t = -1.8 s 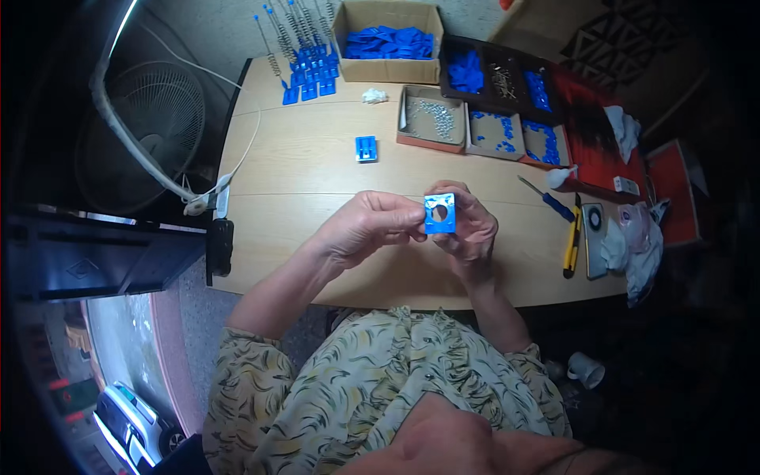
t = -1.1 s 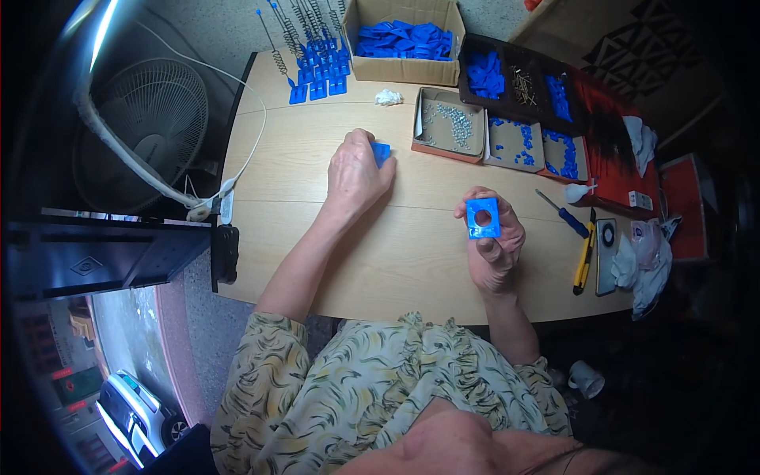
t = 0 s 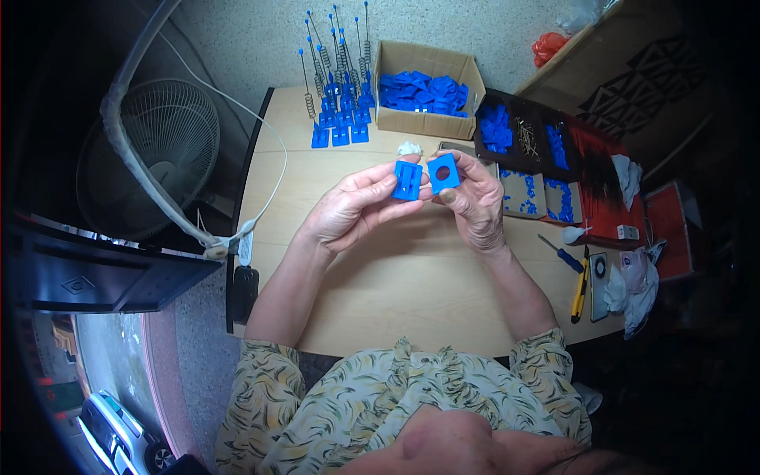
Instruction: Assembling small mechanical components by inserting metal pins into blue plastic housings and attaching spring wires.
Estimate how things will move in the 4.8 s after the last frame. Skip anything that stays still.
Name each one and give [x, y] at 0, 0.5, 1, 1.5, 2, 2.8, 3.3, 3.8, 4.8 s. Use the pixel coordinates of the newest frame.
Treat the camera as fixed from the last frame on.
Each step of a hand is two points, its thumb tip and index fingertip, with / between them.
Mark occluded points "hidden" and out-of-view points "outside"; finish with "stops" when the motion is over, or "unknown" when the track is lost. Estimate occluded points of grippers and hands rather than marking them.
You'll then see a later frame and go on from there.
blue plastic plate with round hole: [443, 173] [443, 144] [434, 126] [412, 131] [414, 136] stops
blue ribbed plastic housing: [407, 180] [405, 146] [410, 137] [399, 136] [400, 135] [402, 133] stops
left hand: [390, 171]/[415, 164] [383, 146]/[410, 131] [391, 134]/[417, 125] [388, 132]/[418, 126] [393, 137]/[422, 122] [395, 138]/[423, 125] stops
right hand: [444, 192]/[439, 152] [434, 175]/[445, 119] [428, 152]/[440, 103] [427, 153]/[423, 109] [428, 152]/[423, 115] [429, 156]/[419, 119] [430, 161]/[420, 123] [429, 160]/[420, 123] [424, 155]/[422, 125]

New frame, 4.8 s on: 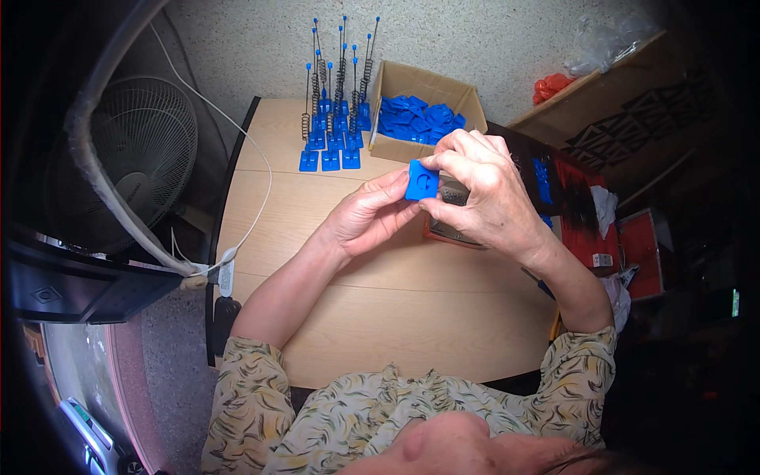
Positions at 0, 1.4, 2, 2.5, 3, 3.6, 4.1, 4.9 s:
blue plastic plate with round hole: [423, 180] [420, 176] [420, 175] [420, 174] [420, 174] [417, 172] [418, 172] [409, 172]
blue ribbed plastic housing: [422, 180] [419, 176] [419, 175] [418, 174] [419, 174] [415, 173] [417, 172] [407, 172]
right hand: [433, 202]/[435, 170] [432, 199]/[429, 166] [432, 197]/[429, 164] [432, 195]/[428, 163] [430, 195]/[427, 161] [427, 192]/[423, 159] unknown

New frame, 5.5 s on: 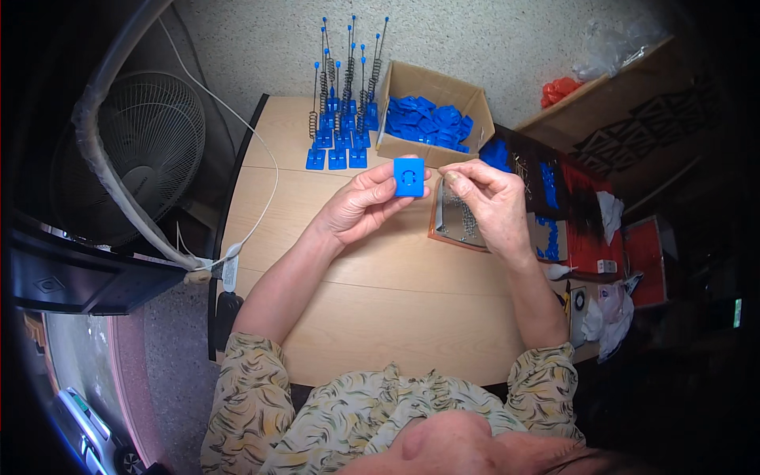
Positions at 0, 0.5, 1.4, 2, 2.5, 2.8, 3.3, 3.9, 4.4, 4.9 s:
blue plastic plate with round hole: [408, 177] [416, 185] [425, 199] [430, 197] [418, 126] [415, 117] [411, 122] [424, 165] [449, 268] [443, 290]
blue ribbed plastic housing: [408, 177] [416, 185] [425, 199] [430, 197] [418, 126] [415, 117] [411, 122] [424, 165] [449, 268] [446, 291]
left hand: [390, 179]/[415, 158] [397, 186]/[417, 167] [421, 197]/[433, 189] [429, 196]/[439, 186] [414, 123]/[420, 109] [412, 111]/[420, 99] [406, 103]/[416, 101] [423, 167]/[430, 156] [446, 263]/[453, 254] [438, 293]/[454, 275]
right hand: [453, 176]/[445, 172] [430, 196]/[430, 188] [433, 210]/[438, 210] [438, 202]/[444, 205] [429, 129]/[433, 129] [427, 115]/[429, 116] [425, 109]/[424, 113] [434, 168]/[434, 165] [460, 271]/[459, 267] [446, 332]/[472, 305]

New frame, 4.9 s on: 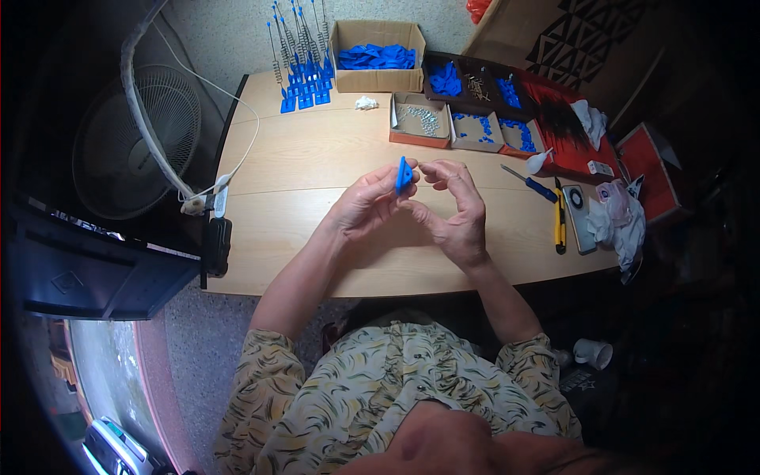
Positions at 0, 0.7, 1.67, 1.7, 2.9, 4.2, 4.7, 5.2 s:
blue plastic plate with round hole: [403, 175] [416, 179] [430, 203] stops
blue ribbed plastic housing: [406, 175] [419, 180] [430, 203] stops
black coiled spring wire: hidden hidden hidden hidden hidden hidden [558, 139] [526, 162]
left hand: [394, 172]/[414, 164] [415, 181]/[426, 167] [407, 196]/[406, 190] [410, 198]/[410, 190] [413, 204]/[411, 191] [472, 130]/[472, 131] [472, 131]/[478, 130] [477, 128]/[474, 124]
right hand: [407, 205]/[423, 168] [419, 201]/[423, 170] [445, 207]/[439, 182] [447, 207]/[443, 184] [439, 199]/[440, 186] [541, 118]/[545, 114] [536, 169]/[533, 153] [514, 183]/[523, 175]

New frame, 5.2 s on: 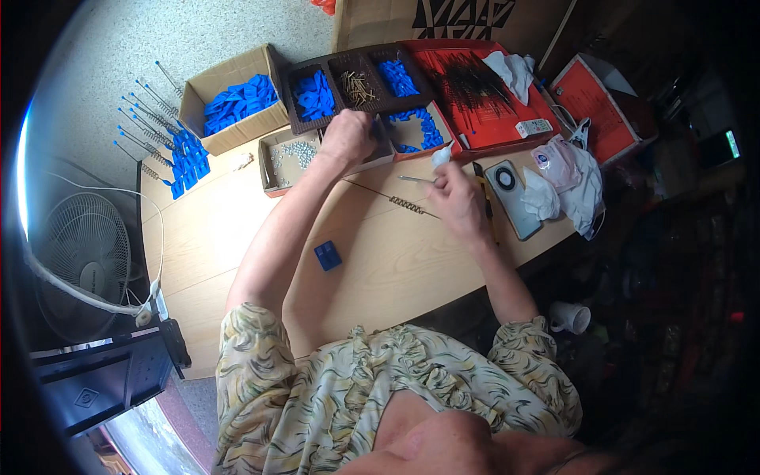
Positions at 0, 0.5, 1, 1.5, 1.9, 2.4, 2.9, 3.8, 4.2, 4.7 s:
white glue bottle: [442, 158] [452, 146] [332, 107] [291, 125] [297, 127] stops
tiny blue plastic cap: hidden [315, 185] [265, 173] [254, 171] [261, 176] stops
left hand: [370, 136]/[366, 133] [309, 190]/[312, 180] [259, 183]/[267, 165] [246, 182]/[255, 165] [255, 185]/[258, 175] [262, 184]/[255, 166] stops
right hand: [423, 189]/[433, 176] [443, 152]/[451, 145] [345, 104]/[324, 101] [299, 112]/[285, 132] [296, 117]/[294, 134] stops

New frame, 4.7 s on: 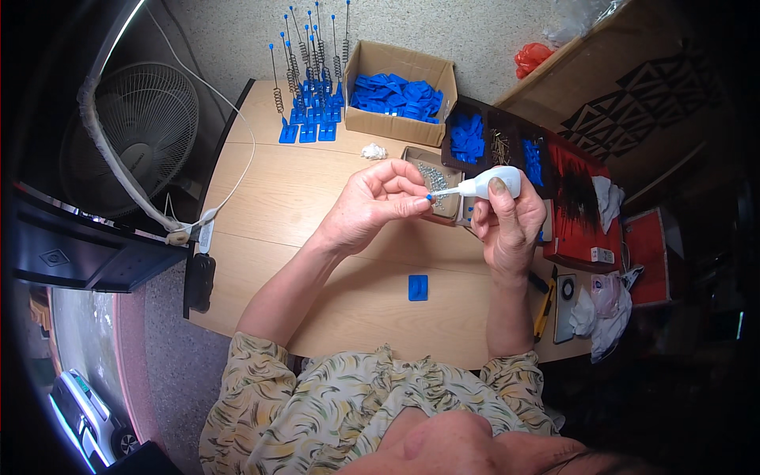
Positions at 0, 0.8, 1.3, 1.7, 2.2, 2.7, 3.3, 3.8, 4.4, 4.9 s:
white glue bottle: [492, 183] [493, 184] [491, 186] [496, 183] [491, 185] [498, 183] [494, 187] [493, 187] [502, 186] [510, 193]
right hand: [496, 180]/[488, 183] [496, 182]/[490, 183] [491, 185]/[488, 182] [499, 183]/[492, 182] [492, 184]/[488, 184] [501, 182]/[493, 180] [494, 189]/[491, 182] [493, 187]/[489, 181] [504, 187]/[499, 180] [516, 195]/[509, 182]

